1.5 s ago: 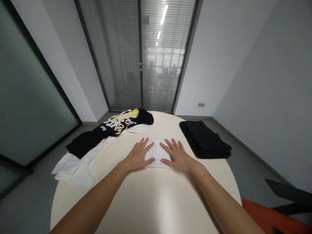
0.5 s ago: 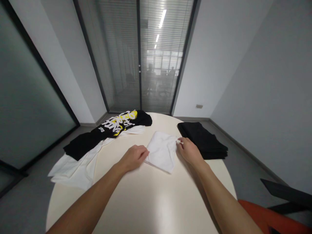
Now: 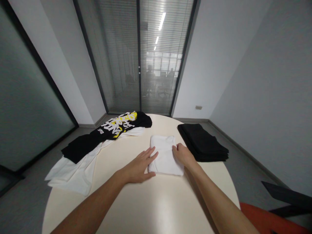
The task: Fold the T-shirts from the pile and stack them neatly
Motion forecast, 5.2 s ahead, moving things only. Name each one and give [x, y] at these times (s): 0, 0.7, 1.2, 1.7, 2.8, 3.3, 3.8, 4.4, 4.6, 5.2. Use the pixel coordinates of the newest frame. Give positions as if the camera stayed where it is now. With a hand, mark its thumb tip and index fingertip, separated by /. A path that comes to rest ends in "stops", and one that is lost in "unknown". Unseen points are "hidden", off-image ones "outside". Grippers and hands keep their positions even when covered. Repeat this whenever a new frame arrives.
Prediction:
folded white T-shirt: [165, 155] [183, 138] [204, 138] [198, 138] [204, 138] stops
black T-shirt with white and yellow print: [110, 131] [110, 131] [110, 131] [110, 131] [121, 138] [123, 142] [133, 157] [132, 168] stops
left hand: [154, 175]/[159, 154] [151, 164]/[153, 154] [151, 164]/[153, 154] [148, 157]/[149, 149] [145, 155]/[154, 145] [138, 153]/[143, 147] [152, 188]/[156, 175] [152, 154]/[150, 142] [145, 149]/[148, 144] [137, 142]/[138, 139]
right hand: [173, 146]/[175, 150] [184, 123]/[184, 123] [206, 126]/[208, 128] [195, 131]/[196, 131] [167, 147]/[167, 140] [156, 158]/[154, 153] [167, 148]/[168, 145] [154, 159]/[150, 155] [163, 152]/[158, 144] [169, 143]/[168, 148]

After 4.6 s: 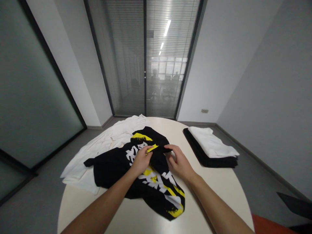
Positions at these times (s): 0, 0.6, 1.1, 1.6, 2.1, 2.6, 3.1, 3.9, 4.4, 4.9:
black T-shirt with white and yellow print: [139, 170] [140, 170] [142, 169] [138, 167] [141, 164] [143, 161] [142, 156] [146, 151] [150, 147] [153, 144]
left hand: [151, 152]/[154, 147] [144, 145]/[145, 142] [147, 146]/[146, 147] [146, 147]/[132, 134] [138, 147]/[143, 140] [143, 153]/[133, 141] [128, 139]/[129, 136] [143, 160]/[143, 159] [124, 141]/[127, 137] [135, 146]/[136, 145]
right hand: [169, 156]/[165, 148] [175, 147]/[174, 151] [186, 142]/[183, 141] [174, 156]/[181, 138] [181, 163]/[172, 155] [178, 155]/[184, 139] [182, 153]/[178, 146] [180, 149]/[176, 148] [178, 153]/[174, 149] [185, 145]/[181, 144]

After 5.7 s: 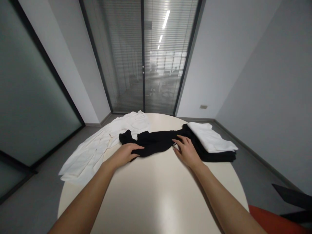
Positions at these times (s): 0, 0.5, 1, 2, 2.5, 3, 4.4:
black T-shirt with white and yellow print: [155, 142] [157, 146] [155, 150] [165, 148] [169, 168] [158, 179] [164, 188]
left hand: [140, 155]/[145, 149] [142, 141]/[138, 149] [141, 140]/[141, 147] [135, 145]/[137, 145] [137, 210]/[149, 196] unknown
right hand: [175, 148]/[172, 140] [175, 145]/[176, 142] [160, 163]/[160, 153] [198, 137]/[200, 133] [185, 154]/[178, 152] [177, 187]/[169, 179] [175, 147]/[175, 140]

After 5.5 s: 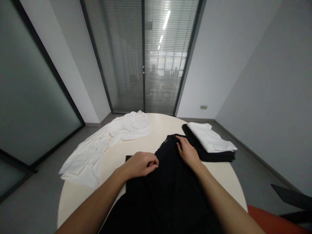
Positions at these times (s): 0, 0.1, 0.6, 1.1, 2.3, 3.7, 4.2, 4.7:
black T-shirt with white and yellow print: [167, 187] [167, 187] [164, 186] [161, 182] [150, 175] [145, 170] [141, 164] [145, 156]
left hand: [155, 167]/[156, 167] [155, 168]/[157, 169] [148, 161]/[153, 154] [134, 150]/[135, 149] [126, 139]/[122, 130] [120, 146]/[112, 142] [111, 137]/[109, 134] [117, 143]/[108, 130]
right hand: [178, 144]/[176, 138] [178, 142]/[176, 136] [174, 136]/[174, 138] [177, 136]/[176, 135] [163, 137]/[165, 135] [180, 160]/[176, 141] [176, 160]/[173, 135] [181, 148]/[180, 134]

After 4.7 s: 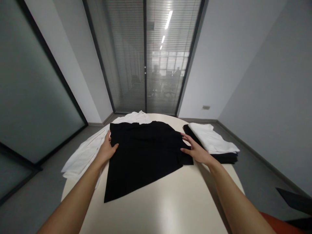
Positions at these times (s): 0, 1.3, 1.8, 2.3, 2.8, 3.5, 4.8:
black T-shirt with white and yellow print: [145, 156] [151, 159] [148, 169] [150, 175] [148, 177] [148, 171] [148, 168]
left hand: [118, 143]/[109, 130] [144, 197]/[145, 194] outside [147, 143]/[146, 140] [142, 139]/[140, 137] [116, 134]/[113, 134] [113, 133]/[105, 127]
right hand: [181, 148]/[180, 134] [178, 208]/[178, 198] [162, 190]/[160, 190] [157, 135]/[158, 136] [170, 140]/[169, 140] [176, 129]/[179, 127] [175, 127]/[176, 124]

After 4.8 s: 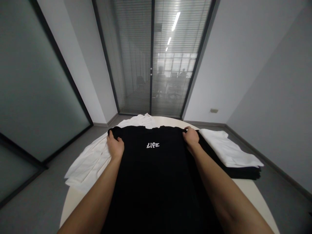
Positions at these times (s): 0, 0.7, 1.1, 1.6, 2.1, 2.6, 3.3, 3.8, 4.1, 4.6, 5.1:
black T-shirt with white and yellow print: [155, 178] [152, 175] [149, 173] [147, 172] [153, 174] [157, 177] [156, 178] stops
left hand: [118, 137]/[110, 130] [132, 136]/[132, 132] [127, 142]/[124, 135] [124, 139]/[125, 134] [131, 141]/[128, 137] [145, 146]/[146, 138] [144, 147]/[146, 140] [143, 147]/[145, 140] [133, 140]/[132, 137] [122, 142]/[121, 145] [128, 139]/[125, 135]
right hand: [184, 133]/[185, 129] [153, 131]/[152, 128] [146, 129]/[148, 129] [144, 126]/[145, 123] [167, 126]/[168, 123] [187, 138]/[191, 137] [181, 133]/[176, 128] [167, 142]/[169, 135] [169, 143]/[168, 137] [169, 144]/[169, 138] [176, 134]/[175, 133]

